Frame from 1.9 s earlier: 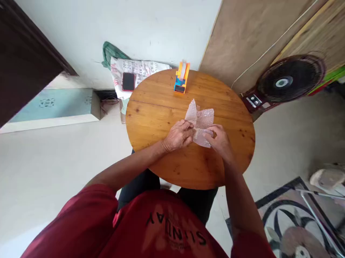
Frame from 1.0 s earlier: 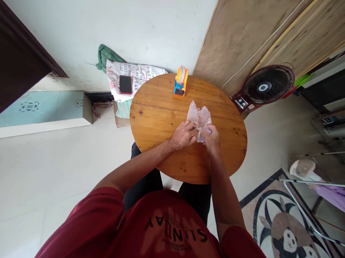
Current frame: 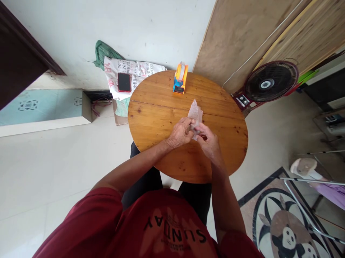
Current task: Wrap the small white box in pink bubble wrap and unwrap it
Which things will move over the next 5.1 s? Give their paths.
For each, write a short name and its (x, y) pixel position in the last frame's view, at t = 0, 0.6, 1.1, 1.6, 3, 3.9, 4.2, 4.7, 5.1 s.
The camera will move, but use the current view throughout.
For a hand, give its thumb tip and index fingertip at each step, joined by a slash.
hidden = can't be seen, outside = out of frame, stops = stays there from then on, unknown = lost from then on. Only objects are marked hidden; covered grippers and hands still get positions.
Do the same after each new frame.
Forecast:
pink bubble wrap: (195, 118) (194, 118) (195, 119) (194, 123) (196, 125) (195, 125) (194, 126) (195, 125) (197, 121)
left hand: (190, 132)/(195, 125) (194, 132)/(191, 130) (194, 131)/(191, 129) (190, 131)/(191, 129) (199, 115)/(194, 120) (195, 120)/(192, 123) (192, 122)/(189, 124) (193, 115)/(188, 119) (196, 129)/(201, 126)
right hand: (196, 136)/(196, 123) (198, 136)/(198, 123) (197, 134)/(195, 129) (198, 138)/(194, 134) (198, 137)/(194, 138) (197, 137)/(195, 137) (198, 137)/(194, 137) (198, 136)/(194, 137) (198, 137)/(197, 138)

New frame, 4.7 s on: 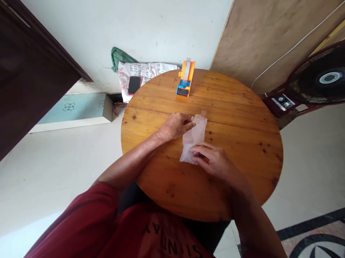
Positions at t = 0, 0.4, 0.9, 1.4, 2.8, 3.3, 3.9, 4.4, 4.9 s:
pink bubble wrap: (194, 139) (196, 135) (196, 132) (194, 136) (195, 135) (196, 132) (196, 132) (194, 134) (195, 141)
left hand: (194, 125)/(188, 129) (191, 146)/(201, 143) (193, 155)/(198, 154) (196, 154)/(194, 159) (197, 154)/(193, 158) (195, 155)/(195, 158) (196, 154)/(194, 157) (195, 154)/(193, 156) (193, 152)/(191, 152)
right hand: (195, 155)/(189, 155) (195, 156)/(194, 158) (201, 155)/(196, 160) (211, 133)/(211, 133) (202, 125)/(204, 128) (203, 122)/(207, 124) (202, 121)/(209, 123) (202, 125)/(209, 128) (204, 135)/(209, 138)

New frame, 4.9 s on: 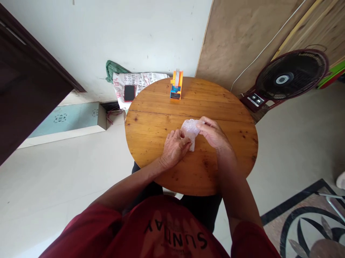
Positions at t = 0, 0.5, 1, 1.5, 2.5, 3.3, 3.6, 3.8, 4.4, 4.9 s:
pink bubble wrap: (190, 132) (191, 136) (190, 140) (189, 144) (186, 150) (189, 132) stops
left hand: (189, 142)/(188, 143) (189, 143)/(189, 141) (188, 143)/(189, 143) (186, 143)/(184, 130) (180, 148)/(192, 139) (190, 130)/(188, 133) (193, 124)/(191, 129) (191, 124)/(189, 130) (193, 135)/(194, 129) (196, 136)/(194, 125)
right hand: (196, 125)/(201, 127) (197, 134)/(203, 138) (194, 141)/(199, 146) (194, 148)/(197, 151) (190, 154)/(190, 157) (190, 135)/(194, 122) (192, 129)/(196, 120) (192, 129)/(195, 122) (195, 129)/(196, 123) (198, 129)/(199, 122)

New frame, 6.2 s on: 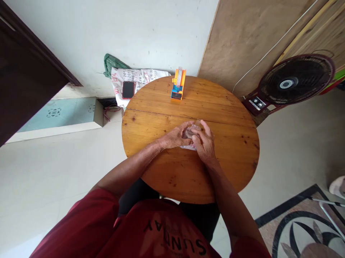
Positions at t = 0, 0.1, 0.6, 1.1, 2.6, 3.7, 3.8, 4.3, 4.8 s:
left hand: (197, 144)/(197, 124) (197, 144)/(197, 123) (195, 143)/(196, 123) (195, 142)/(196, 124) (196, 144)/(197, 125) (195, 137)/(193, 134) stops
right hand: (193, 136)/(190, 131) (193, 137)/(190, 132) (191, 137)/(189, 133) (191, 137)/(187, 134) (199, 134)/(201, 124) (195, 138)/(191, 138) (195, 139)/(191, 137) (195, 143)/(200, 128) (191, 144)/(194, 131)

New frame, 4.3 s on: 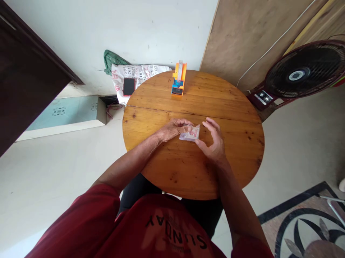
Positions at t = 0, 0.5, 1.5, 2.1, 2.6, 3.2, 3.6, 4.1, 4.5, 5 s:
left hand: (194, 129)/(193, 127) (195, 131)/(195, 129) (194, 134)/(198, 135) (193, 137)/(198, 137) (186, 130)/(191, 123) (192, 134)/(192, 128) (193, 133)/(192, 128) (195, 134)/(198, 132) (195, 137)/(198, 135) (192, 132)/(197, 126)
right hand: (196, 139)/(201, 123) (192, 140)/(195, 127) stops

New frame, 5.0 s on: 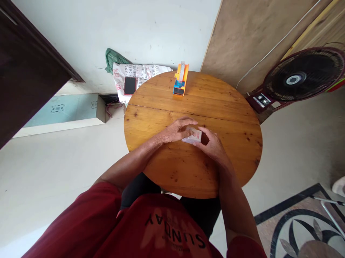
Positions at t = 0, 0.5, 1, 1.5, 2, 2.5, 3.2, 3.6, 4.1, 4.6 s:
left hand: (193, 132)/(198, 126) (194, 131)/(194, 131) (193, 131)/(193, 131) (193, 130)/(191, 129) (190, 127)/(190, 125) (187, 127)/(189, 127) (191, 131)/(191, 130) stops

